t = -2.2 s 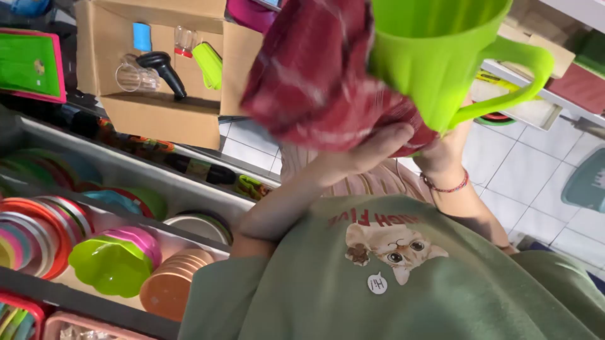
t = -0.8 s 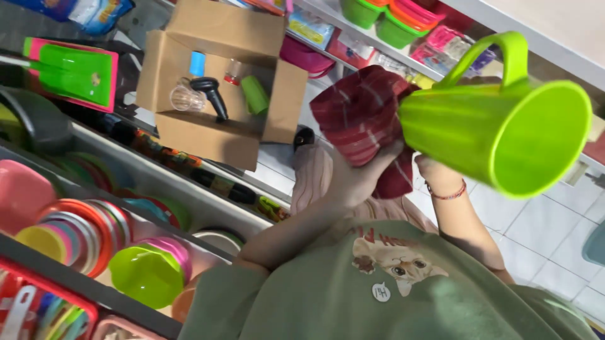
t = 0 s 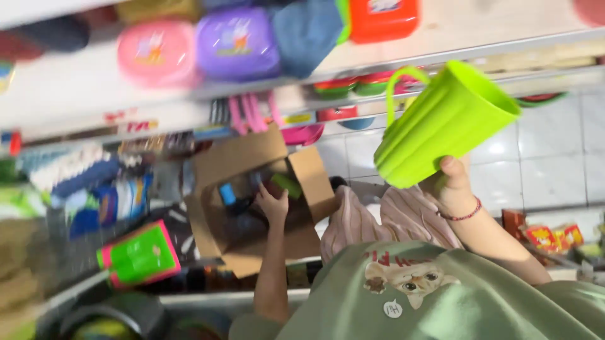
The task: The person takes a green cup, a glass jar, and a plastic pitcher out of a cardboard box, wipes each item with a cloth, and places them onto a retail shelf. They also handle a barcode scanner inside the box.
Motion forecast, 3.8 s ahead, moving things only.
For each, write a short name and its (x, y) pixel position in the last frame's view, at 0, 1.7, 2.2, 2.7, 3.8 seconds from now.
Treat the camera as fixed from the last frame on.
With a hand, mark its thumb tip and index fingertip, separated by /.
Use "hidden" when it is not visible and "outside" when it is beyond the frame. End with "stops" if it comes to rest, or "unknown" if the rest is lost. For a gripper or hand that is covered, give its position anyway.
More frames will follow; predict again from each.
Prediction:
lime green plastic mug: (442, 125) outside hidden hidden hidden
lime green plastic mug: (285, 185) (285, 185) (285, 185) (285, 185) (288, 198)
red plaid cloth: (271, 189) (245, 216) stops
left hand: (289, 189)/(261, 181) (481, 52)/(465, 13) (484, 45)/(468, 7) (360, 172)/(352, 155) (283, 196)/(280, 188)
right hand: (448, 162)/(440, 115) outside unknown

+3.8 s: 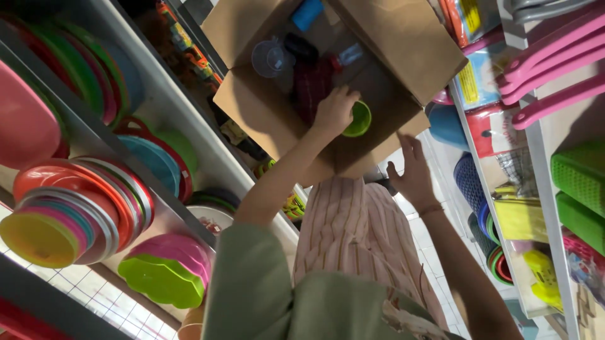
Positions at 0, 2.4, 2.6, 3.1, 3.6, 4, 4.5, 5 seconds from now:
lime green plastic mug: (356, 119) (496, 298) (537, 317) outside outside outside outside outside
left hand: (350, 108)/(357, 98) outside outside outside (604, 200)/outside outside outside outside
right hand: (389, 162)/(395, 134) (508, 303)/(472, 250) (513, 320)/(504, 283) outside outside outside outside outside

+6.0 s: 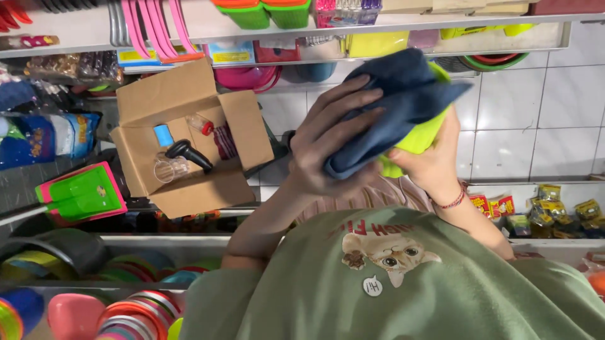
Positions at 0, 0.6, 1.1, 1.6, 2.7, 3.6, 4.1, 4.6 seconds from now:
lime green plastic mug: (421, 132) (491, 62) (406, 109) (494, 68) (484, 64) (380, 86) (380, 68) (352, 108)
blue cloth: (392, 109) (457, 109) (349, 91) (375, 119) (370, 134) (216, 139) (241, 141) (220, 146)
left hand: (379, 153)/(368, 106) (420, 171)/(431, 152) (386, 140)/(342, 64) (371, 167)/(375, 136) (390, 185)/(392, 162) (320, 142)/(302, 113) (344, 164)/(321, 127) (241, 140)/(236, 142)
right hand: (385, 154)/(415, 85) (465, 123)/(430, 95) (441, 106)/(411, 86) (540, 77)/(460, 42) (523, 101)/(456, 46) (395, 128)/(381, 60) (418, 81)/(370, 38) (365, 103)/(346, 86)

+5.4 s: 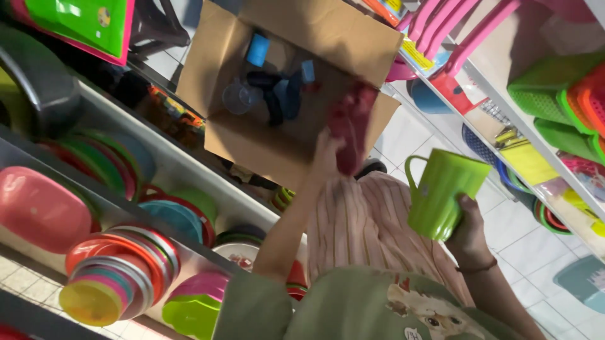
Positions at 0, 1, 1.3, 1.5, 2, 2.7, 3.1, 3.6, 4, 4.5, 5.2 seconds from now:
lime green plastic mug: (446, 194) (500, 273) (538, 270) (541, 273) (597, 294) (523, 269) outside outside (568, 264) (515, 222) (509, 288)
red plaid cloth: (351, 125) hidden hidden outside outside outside outside outside (501, 255) (406, 189) (302, 162)
left hand: (343, 143)/(343, 128) (542, 313)/(570, 293) (561, 313)/(571, 264) (543, 314)/(558, 290) outside outside/(594, 308) outside/(591, 283) outside (481, 254)/(480, 244) (396, 184)/(389, 173) (424, 242)/(445, 214)
right hand: (462, 196)/(438, 177) (530, 302)/(515, 227) (583, 295)/(561, 241) (560, 305)/(556, 248) outside/(584, 267) (565, 281)/(562, 248) (563, 335)/outside (536, 284)/(565, 245) (489, 282)/(522, 243) (440, 233)/(472, 216) (524, 308)/(536, 270)

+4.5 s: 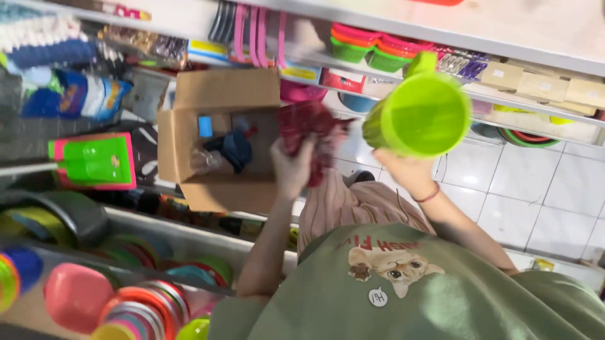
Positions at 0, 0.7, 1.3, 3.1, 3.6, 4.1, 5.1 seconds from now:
lime green plastic mug: (418, 115) (432, 167) outside hidden hidden hidden hidden
red plaid cloth: (310, 134) (267, 171) stops
blue cloth: (235, 149) (235, 149) (235, 149) (235, 149) (235, 149) (235, 149) (225, 175)
clear jar with red lid: (244, 127) (244, 127) (244, 127) (244, 127) (244, 127) (258, 168) (234, 180)
left hand: (308, 137)/(302, 132) (358, 172)/(351, 138) outside unknown
right hand: (370, 159)/(382, 130) (446, 175)/(455, 142) (550, 225)/outside unknown

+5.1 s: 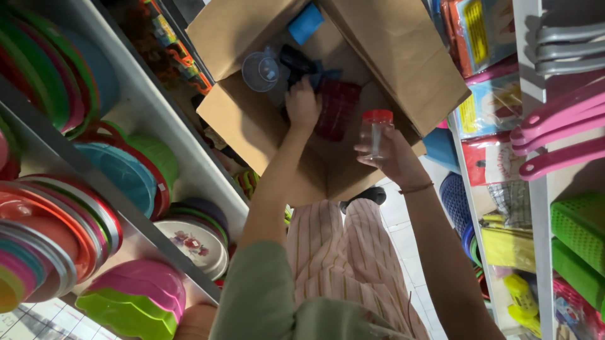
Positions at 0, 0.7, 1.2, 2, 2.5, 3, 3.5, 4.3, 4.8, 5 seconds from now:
blue cloth: (320, 77) outside hidden hidden outside outside hidden outside outside outside
clear jar with red lid: (375, 135) hidden hidden outside outside outside outside outside outside outside
left hand: (321, 94)/(311, 76) (453, 263)/(472, 227) outside outside outside outside outside outside outside outside
right hand: (387, 129)/(368, 126) (423, 240)/(430, 201) outside outside outside outside outside outside outside outside

